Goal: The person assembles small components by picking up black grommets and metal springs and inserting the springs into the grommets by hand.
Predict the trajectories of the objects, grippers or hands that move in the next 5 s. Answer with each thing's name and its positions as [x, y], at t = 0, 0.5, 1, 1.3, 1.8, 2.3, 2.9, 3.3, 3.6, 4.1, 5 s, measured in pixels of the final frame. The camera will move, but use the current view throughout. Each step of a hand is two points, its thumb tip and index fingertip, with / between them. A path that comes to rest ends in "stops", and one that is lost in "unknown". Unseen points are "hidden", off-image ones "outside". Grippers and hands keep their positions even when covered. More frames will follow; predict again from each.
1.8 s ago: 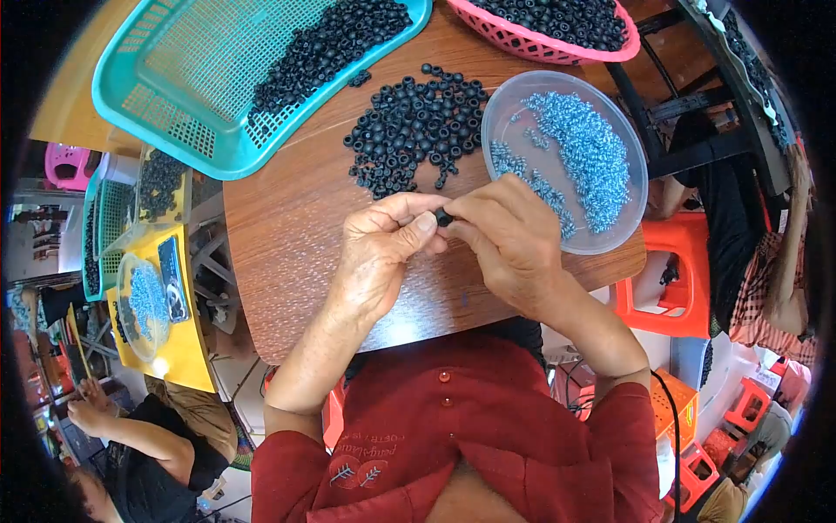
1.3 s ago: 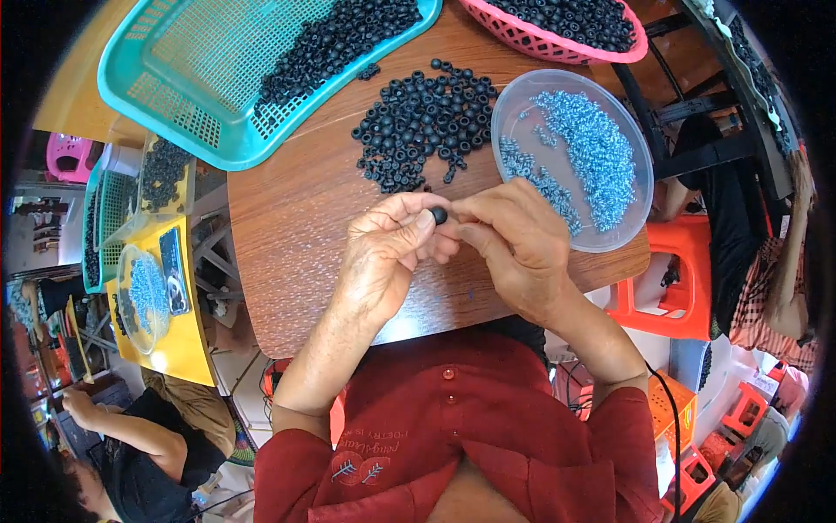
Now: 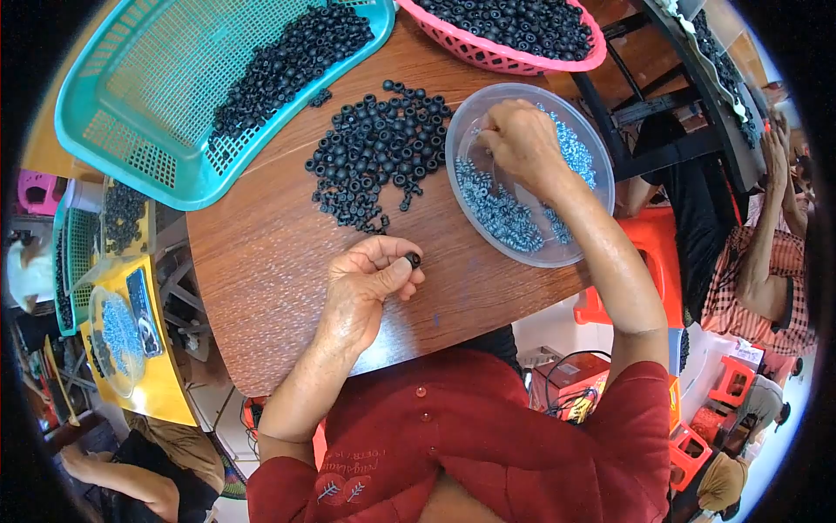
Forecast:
round black grommet: [413, 260] [413, 259] [411, 258] [412, 258] [408, 267] [391, 284] [364, 283] [364, 279] [366, 274] [372, 267] [384, 281]
small black plastic insert: hidden hidden hidden hidden hidden hidden hidden hidden [392, 265] [381, 282] [392, 285]
left hand: [407, 262]/[412, 252] [407, 261]/[413, 251] [406, 259]/[413, 251] [405, 262]/[412, 254] [401, 272]/[409, 259] [387, 287]/[394, 273] [356, 289]/[364, 276] [357, 286]/[365, 272] [360, 281]/[366, 266] [371, 274]/[368, 258] [378, 292]/[376, 267]
right hand: [486, 137]/[493, 132] [513, 136]/[518, 134] [486, 155]/[484, 153] [494, 157]/[492, 149] [422, 271]/[423, 262] [414, 308]/[402, 288] [388, 242]/[384, 238] [403, 243]/[395, 237] [401, 273]/[400, 260] [389, 292]/[393, 285] [402, 290]/[401, 277]

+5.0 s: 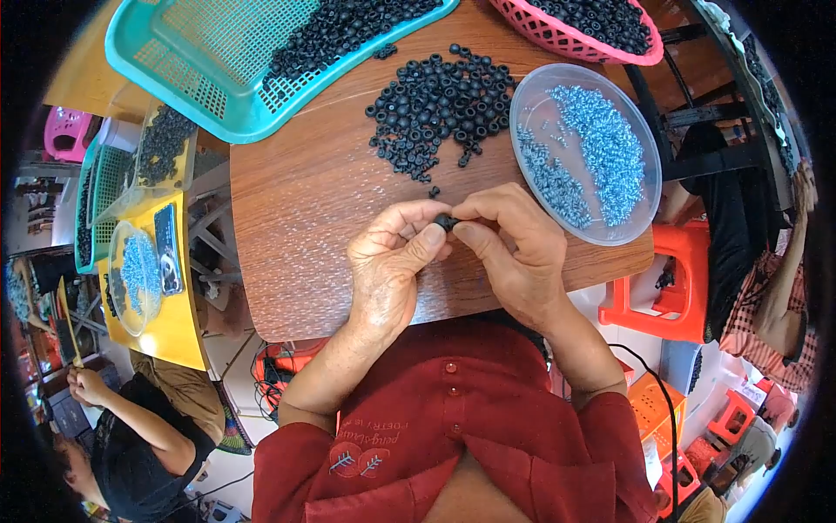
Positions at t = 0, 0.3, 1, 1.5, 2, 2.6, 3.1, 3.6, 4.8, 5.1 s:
round black grommet: [443, 222] [443, 225] [453, 222] [457, 216] [456, 215] [452, 210] [454, 212] [462, 218] [461, 221] [460, 227]
left hand: [436, 231]/[435, 208] [441, 236]/[438, 212] [447, 226]/[449, 210] [445, 221]/[452, 210] [446, 217]/[452, 209] [446, 215]/[446, 201] [444, 212]/[449, 203] [455, 216]/[457, 212] [450, 217]/[463, 228] [450, 219]/[462, 234]
right hand: [463, 231]/[465, 215] [464, 232]/[465, 220] [472, 219]/[474, 217] [468, 202]/[468, 203] [470, 208]/[471, 208] [462, 201]/[463, 203] [465, 201]/[466, 206] [475, 227]/[469, 209] [462, 245]/[469, 216] [463, 249]/[465, 230]

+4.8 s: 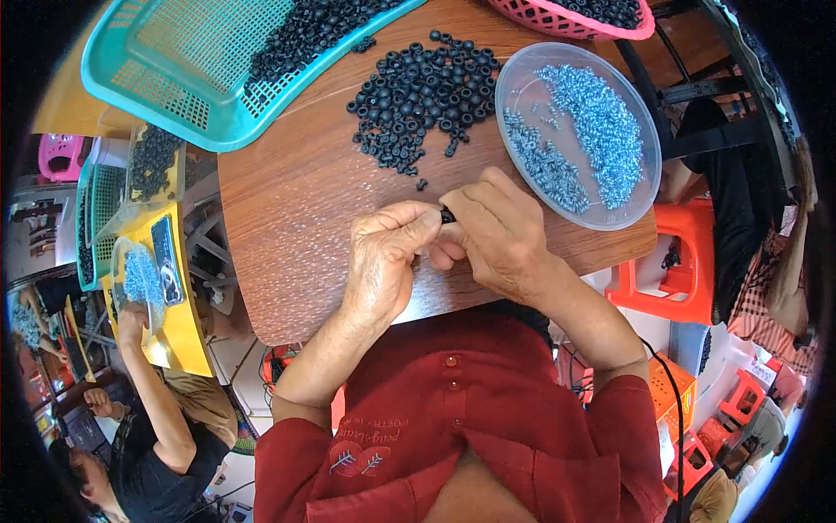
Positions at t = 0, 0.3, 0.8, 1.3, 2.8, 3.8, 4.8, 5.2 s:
round black grommet: [447, 214] [447, 221] [481, 141] hidden hidden hidden hidden hidden
round black grommet: hidden hidden hidden hidden [443, 189] [448, 207] [377, 235] [385, 224]
small black plastic insert: [421, 184] [421, 184] [421, 184] [421, 184] [421, 184] [421, 184] [414, 187] [414, 206]
left hand: [434, 212]/[450, 221] [435, 214]/[449, 228] [410, 190]/[426, 198] [334, 117]/[335, 92] [439, 196]/[444, 173] [450, 221]/[446, 194] [375, 241]/[377, 230] [381, 230]/[383, 217]
right hand: [450, 239]/[453, 209] [451, 244]/[451, 224] [479, 156]/[483, 132] outside [527, 154]/[536, 149] [466, 219]/[469, 223] [431, 189]/[419, 180] [429, 212]/[422, 201]

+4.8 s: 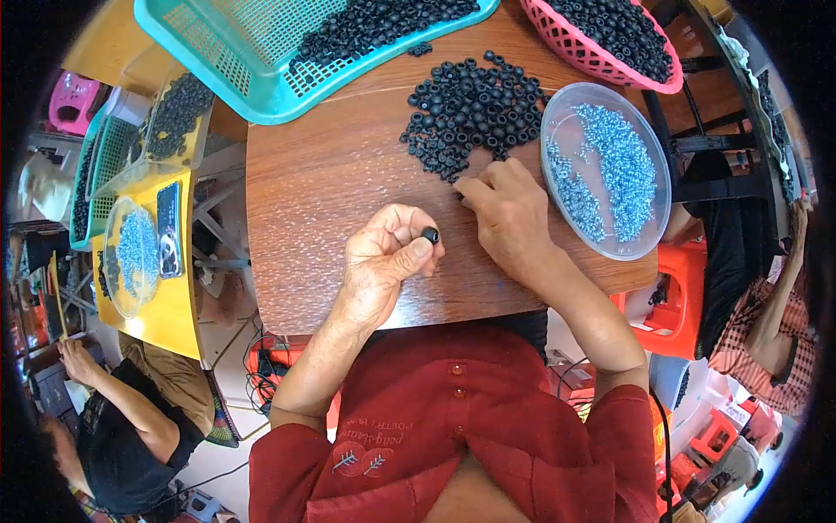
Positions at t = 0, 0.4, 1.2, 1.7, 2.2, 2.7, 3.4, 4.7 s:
round black grommet: [430, 235] [436, 226] [468, 222] [477, 223] [484, 225] [504, 232] [509, 230] [497, 234]
small black plastic insert: [461, 196] [467, 214] [495, 224] [498, 223] [505, 225] hidden hidden hidden
left hand: [430, 241]/[428, 231] [433, 231]/[434, 219] [465, 230]/[465, 214] [471, 228]/[474, 216] [472, 226]/[477, 218] [492, 228]/[499, 223] [496, 227]/[501, 226] [489, 230]/[501, 243]
right hand: [476, 201]/[468, 190] [477, 221]/[475, 210] [494, 237]/[499, 220] [500, 232]/[499, 218] [506, 234]/[503, 217] [520, 228]/[520, 216] [517, 246]/[519, 225] [492, 256]/[503, 227]

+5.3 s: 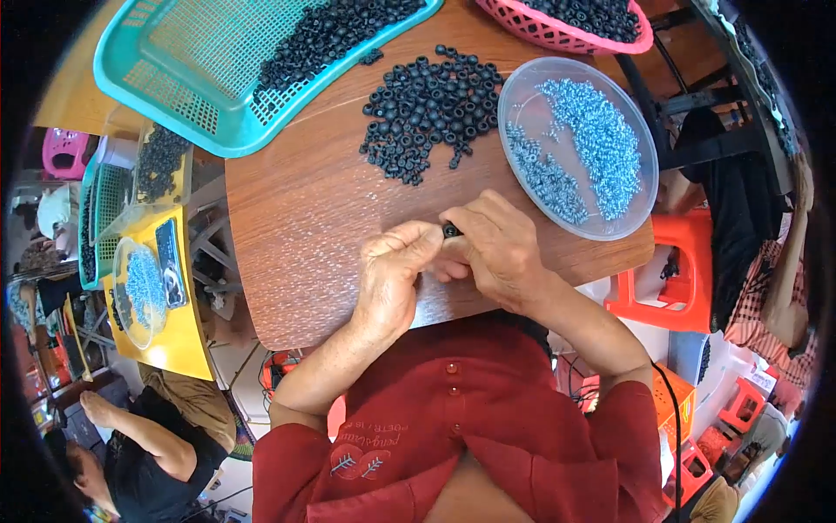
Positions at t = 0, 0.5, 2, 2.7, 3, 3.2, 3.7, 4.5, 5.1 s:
round black grommet: [451, 230] outside hidden hidden hidden hidden hidden hidden hidden
round black grommet: hidden hidden [458, 203] [455, 210] [454, 211] [453, 209] [456, 210] [452, 211] [447, 220]
left hand: [438, 234]/[450, 242] [385, 202]/[385, 191] [437, 206]/[449, 195] [444, 210]/[456, 192] [444, 213]/[458, 200] [442, 211]/[456, 198] [447, 212]/[456, 199] [445, 212]/[456, 205] [444, 226]/[447, 208]
right hand: [451, 247]/[453, 222] [610, 1]/outside [473, 217]/[472, 187] [472, 211]/[466, 192] [465, 206]/[472, 198] [463, 203]/[469, 196] [466, 202]/[472, 193] [523, 107]/[529, 105] [465, 224]/[467, 220]

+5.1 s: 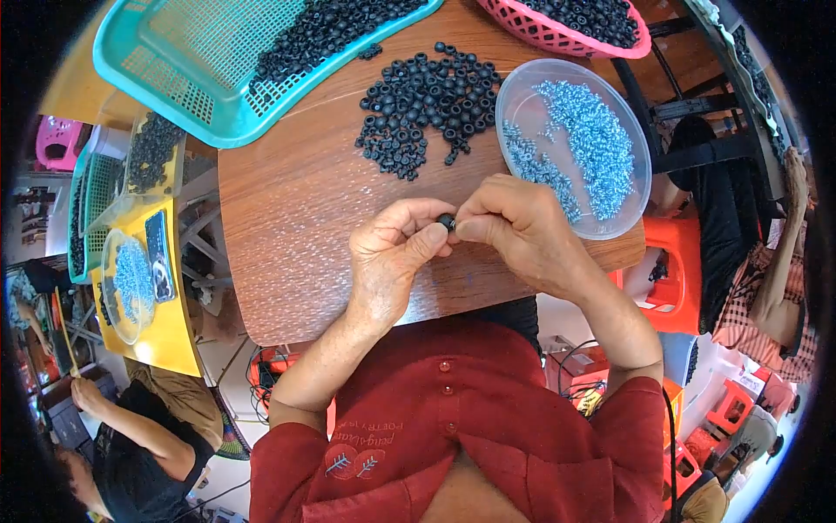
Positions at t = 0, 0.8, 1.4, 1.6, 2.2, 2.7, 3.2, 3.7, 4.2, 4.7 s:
round black grommet: [445, 222] [425, 218] [406, 207] [405, 205] [407, 211] [425, 222] [426, 225] [431, 230] [439, 231] [446, 235]
small black plastic insert: [449, 160] [449, 160] [430, 193] [422, 208] [431, 213] [439, 218] [439, 224] [443, 231] hidden hidden
small metal spring: [455, 224] [427, 219] hidden hidden hidden hidden hidden hidden hidden hidden
left hand: [442, 229]/[446, 210] [418, 224]/[424, 208] [403, 214]/[410, 199] [401, 211]/[406, 194] [399, 217]/[405, 199] [416, 230]/[420, 210] [419, 235]/[422, 212] [428, 237]/[429, 218] [435, 239]/[439, 221] [437, 235]/[444, 223]
right hand: [464, 227]/[466, 223] [451, 195]/[454, 189] [436, 203]/[435, 186] [428, 222]/[429, 204] [437, 234]/[431, 216] [444, 231]/[443, 214] [443, 236]/[442, 219] [448, 241]/[449, 227] [449, 241]/[449, 229] [463, 245]/[452, 224]

